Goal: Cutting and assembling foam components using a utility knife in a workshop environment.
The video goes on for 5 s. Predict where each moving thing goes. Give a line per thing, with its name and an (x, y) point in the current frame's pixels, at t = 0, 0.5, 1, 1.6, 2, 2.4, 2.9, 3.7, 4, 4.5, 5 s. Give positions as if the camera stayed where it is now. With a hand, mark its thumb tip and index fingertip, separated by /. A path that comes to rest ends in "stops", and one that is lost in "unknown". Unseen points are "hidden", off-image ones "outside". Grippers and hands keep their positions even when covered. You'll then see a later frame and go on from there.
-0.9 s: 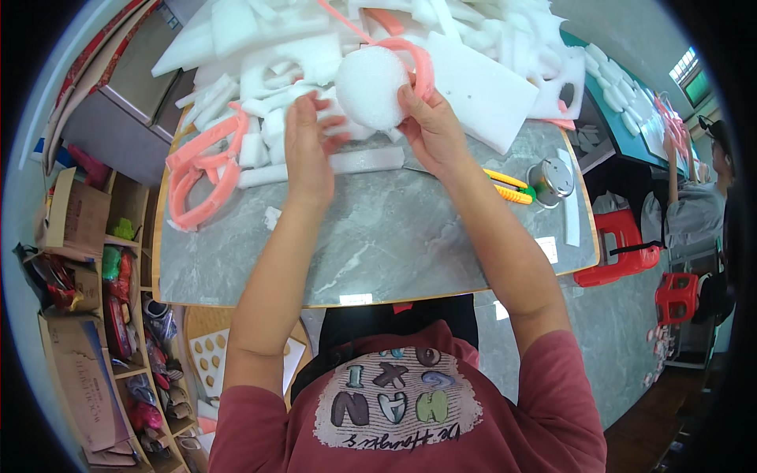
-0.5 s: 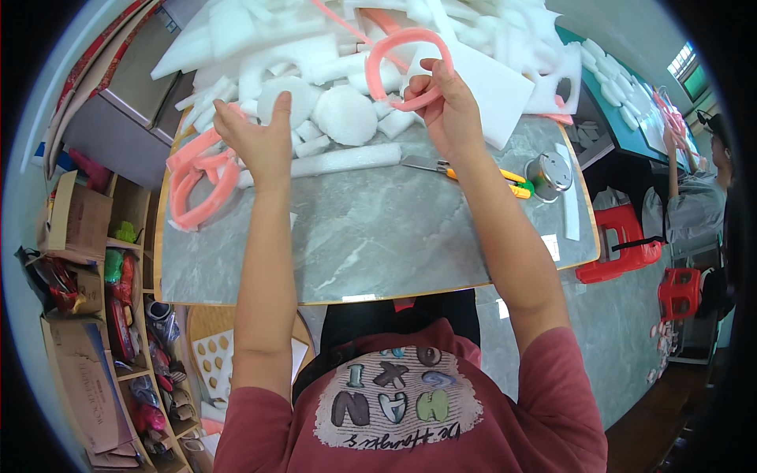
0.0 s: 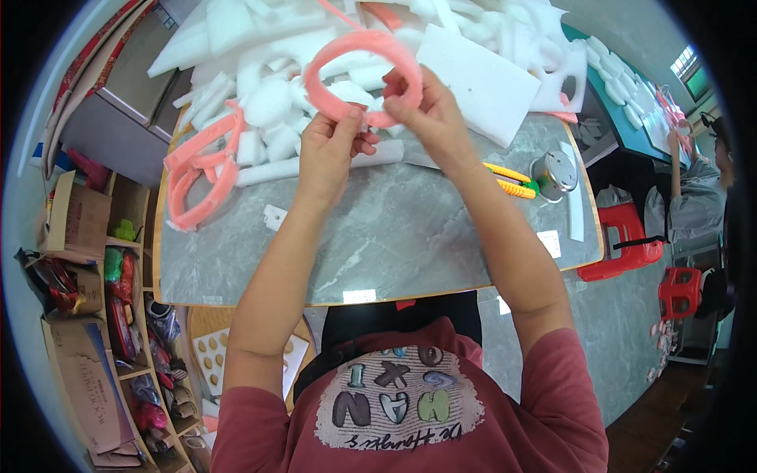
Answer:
pink foam ring: (362, 78) (369, 77) (364, 72) (367, 160) (389, 169) (370, 167) (331, 167) (196, 123) (206, 157) stops
rectangular white foam sheet: (478, 85) (478, 85) (478, 85) (478, 85) (478, 85) (478, 85) (478, 85) (478, 85) (463, 84) (470, 6) (462, 14)
left hand: (360, 110)/(369, 114) (361, 110)/(377, 116) (351, 104)/(355, 108) (350, 119)/(347, 89) (365, 120)/(361, 110) (351, 113)/(363, 127) (282, 108)/(289, 113) (138, 130)/(147, 132) (153, 114)/(120, 130) (156, 150)/(152, 143) (170, 187)/(163, 175)
right hand: (394, 93)/(390, 79) (386, 92)/(386, 116) (375, 89)/(379, 115) (380, 105)/(363, 108) (380, 123)/(382, 119) (372, 127)/(373, 124) (349, 148)/(340, 149) (504, 59)/(529, 39) (496, 90)/(519, 70) outside (491, 7)/outside

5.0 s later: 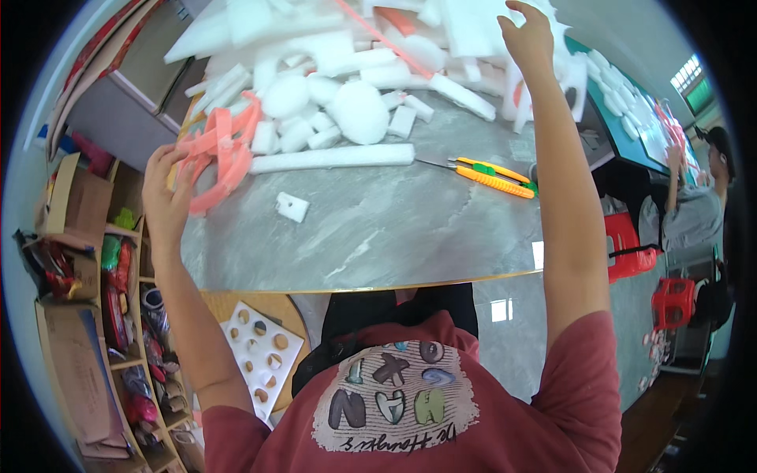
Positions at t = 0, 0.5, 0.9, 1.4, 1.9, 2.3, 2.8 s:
pink foam ring: (222, 142) (224, 139) (220, 146) (325, 139) (338, 154) (386, 149) (503, 128)
bunch of pink foam loops: (216, 162) (218, 154) (212, 163) (280, 187) (299, 226) (294, 219) (239, 127)
left hand: (187, 165)/(181, 153) (234, 192)/(224, 171) (214, 200)/(209, 168) (331, 246)/(340, 210) (328, 269)/(307, 252) (310, 272)/(280, 234) (276, 147)/(245, 137)
right hand: (505, 20)/(513, 7) (412, 109)/(404, 98) (366, 131)/(363, 127) (361, 125)/(348, 124) (346, 142)/(364, 129) (382, 140)/(390, 119) (487, 139)/(503, 87)

